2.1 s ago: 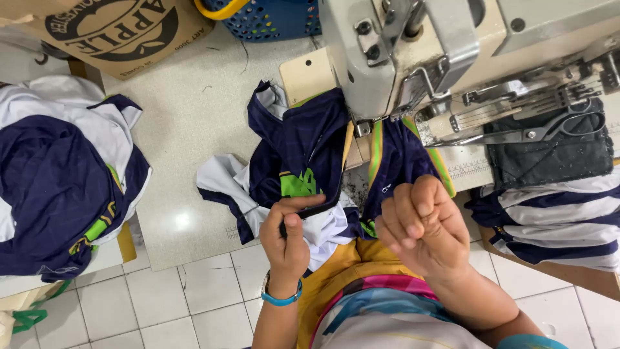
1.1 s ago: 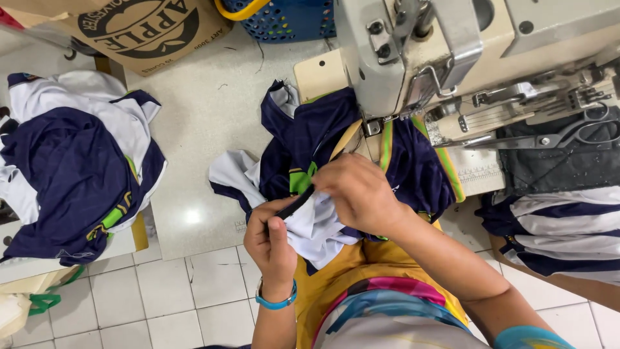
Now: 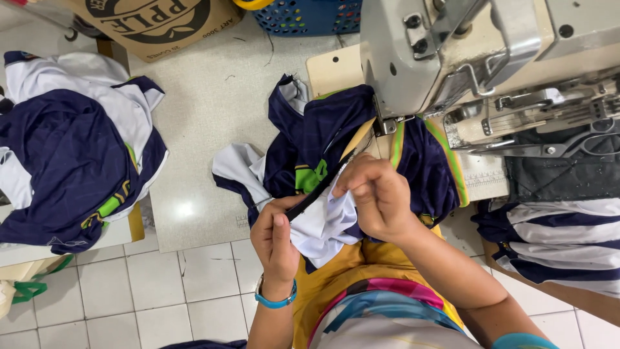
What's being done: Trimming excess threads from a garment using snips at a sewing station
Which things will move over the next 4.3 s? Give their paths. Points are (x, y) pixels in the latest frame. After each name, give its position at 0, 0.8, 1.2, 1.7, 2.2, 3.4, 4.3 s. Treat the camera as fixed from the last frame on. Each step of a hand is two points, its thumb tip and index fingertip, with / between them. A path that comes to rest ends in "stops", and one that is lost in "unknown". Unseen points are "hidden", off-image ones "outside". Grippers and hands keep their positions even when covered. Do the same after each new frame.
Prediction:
navy and white jersey with green lettering: (318, 157) (315, 159) (314, 158) (304, 160) (306, 158) (309, 159) (312, 150)
left hand: (274, 210)/(292, 229) (280, 209)/(301, 228) (279, 212)/(297, 229) (284, 202)/(299, 226) (293, 210)/(305, 230) (289, 207)/(302, 222) (262, 202)/(283, 209)
right hand: (356, 184)/(342, 187) (333, 195)/(333, 189) (359, 194)/(344, 194) (352, 231)/(339, 225) (316, 202)/(316, 201) (316, 206)/(316, 203) (337, 177)/(332, 172)

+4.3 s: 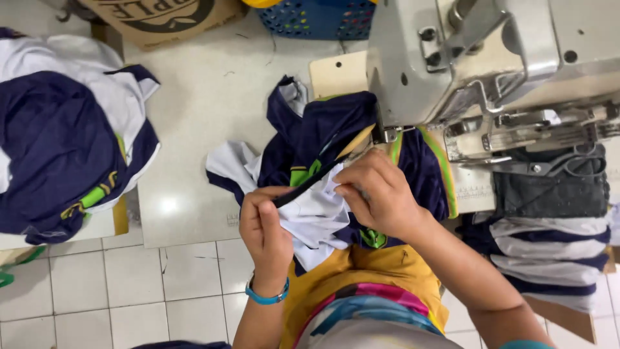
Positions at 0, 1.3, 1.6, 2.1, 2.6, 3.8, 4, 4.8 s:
navy and white jersey with green lettering: (316, 155) (309, 158) (310, 158) (310, 159) (336, 173) (336, 177) (330, 181) (324, 182)
left hand: (261, 203)/(281, 212) (257, 199)/(275, 213) (256, 199)/(276, 212) (251, 201)/(269, 212) (373, 263)/(359, 253) (327, 254)/(326, 243) (316, 253)/(317, 242) (328, 244)/(324, 245)
right hand: (339, 184)/(334, 179) (370, 185)/(353, 195) (321, 184)/(321, 182) (380, 182)/(371, 192) (363, 234)/(349, 213) (355, 242)/(351, 220) (364, 224)/(361, 216) (379, 213)/(372, 214)

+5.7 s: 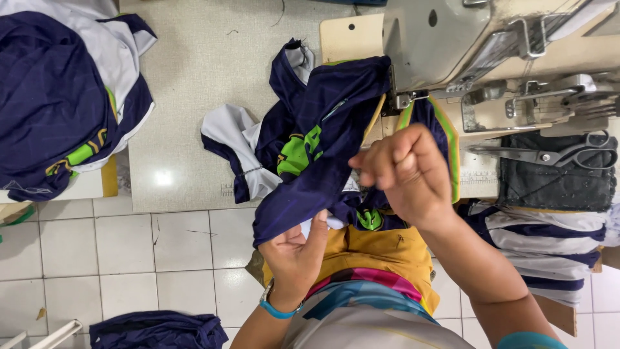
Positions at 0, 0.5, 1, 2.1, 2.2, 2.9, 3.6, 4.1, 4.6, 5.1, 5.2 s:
navy and white jersey with green lettering: (323, 147) (326, 143) (325, 142) (324, 139) (323, 139) (325, 140) (325, 139) (324, 140) (321, 135) stops
left hand: (324, 217)/(300, 199) (310, 200)/(297, 187) (313, 196)/(311, 203) (320, 206)/(301, 193) (316, 201)/(306, 201) (324, 206)/(304, 199) (317, 199)/(302, 189) (322, 191)/(316, 198) (295, 190)/(291, 190) (303, 188)/(301, 199) (304, 188)/(304, 199)
right hand: (402, 156)/(396, 160) (337, 177)/(332, 171) (333, 176)/(332, 173) (339, 180)/(333, 176) (373, 152)/(366, 153) (336, 182)/(337, 179) (338, 189)/(337, 176) (356, 172)/(344, 186) (395, 156)/(377, 169) (323, 182)/(330, 170) (327, 174)/(330, 171)

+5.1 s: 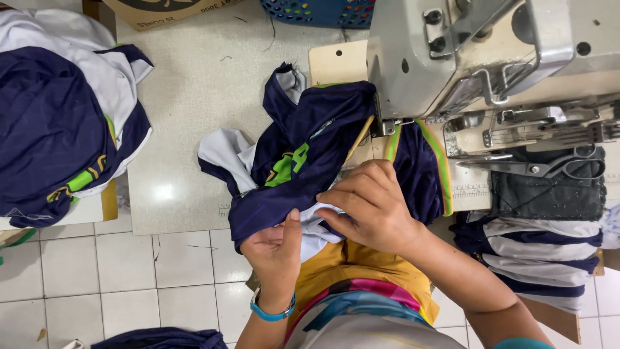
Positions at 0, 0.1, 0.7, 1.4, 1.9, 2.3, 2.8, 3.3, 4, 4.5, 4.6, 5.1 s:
navy and white jersey with green lettering: (312, 158) (311, 160) (314, 163) (307, 156) (309, 163) (311, 166) (310, 170) (309, 170) (312, 164) stops
dark metal scissors: (535, 170) (535, 170) (535, 170) (535, 170) (540, 171) (492, 229) (393, 239) (387, 240) (395, 238) (389, 239) stops
left hand: (296, 213)/(295, 223) (297, 212)/(298, 222) (316, 214)/(301, 204) (285, 207)/(287, 235) (295, 204)/(296, 216) (310, 210)/(307, 240) (319, 220)/(315, 214) (320, 224)/(308, 218) (310, 211)/(313, 232) (311, 216)/(304, 213) stops
right hand: (315, 209)/(321, 197) (319, 201)/(321, 198) (336, 206)/(324, 214) (433, 178)/(431, 176) (511, 173)/(508, 158) (452, 212)/(424, 196) (358, 217)/(364, 200) (351, 219)/(353, 201) (357, 218)/(364, 206) (348, 222)/(355, 209) stops

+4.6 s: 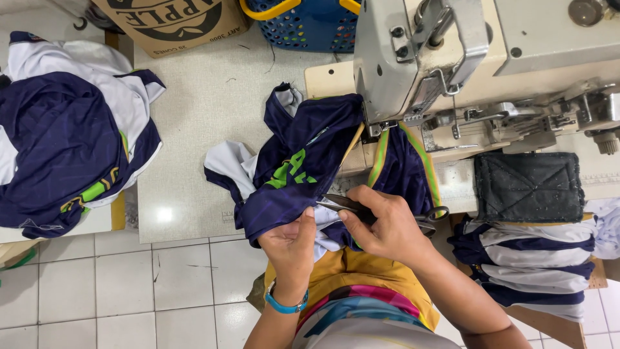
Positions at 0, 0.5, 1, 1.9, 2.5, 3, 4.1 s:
dark metal scissors: (376, 211) (374, 212) (365, 214) (374, 216) (381, 210) (448, 194) (519, 169)
left hand: (310, 210)/(303, 206) (310, 210)/(305, 208) (318, 212)/(313, 212) (331, 212)/(318, 205) (347, 216)/(324, 197) (321, 207)/(302, 192) (344, 219)/(325, 203)
right hand: (343, 214)/(350, 203) (343, 215)/(348, 202) (337, 214)/(347, 209) (349, 220)/(354, 210) (360, 212)/(361, 206) (420, 190)/(425, 178) (356, 203)/(348, 200)

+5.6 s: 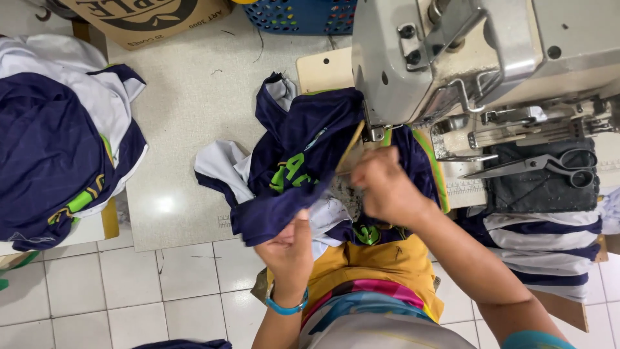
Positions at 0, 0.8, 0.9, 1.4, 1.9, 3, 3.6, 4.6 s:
left hand: (305, 214)/(291, 210) (306, 206)/(297, 193) (305, 209)/(286, 191) (311, 208)/(302, 204) (314, 209)/(301, 205) (310, 216)/(305, 211) (315, 214)/(314, 214) (307, 225)/(310, 226)
right hand: (384, 188)/(360, 185) (341, 165)/(349, 177) (340, 164)/(348, 180) (326, 197)/(327, 192) (359, 186)/(353, 186) (335, 213)/(331, 205) (372, 171)/(365, 177) (322, 212)/(322, 203)

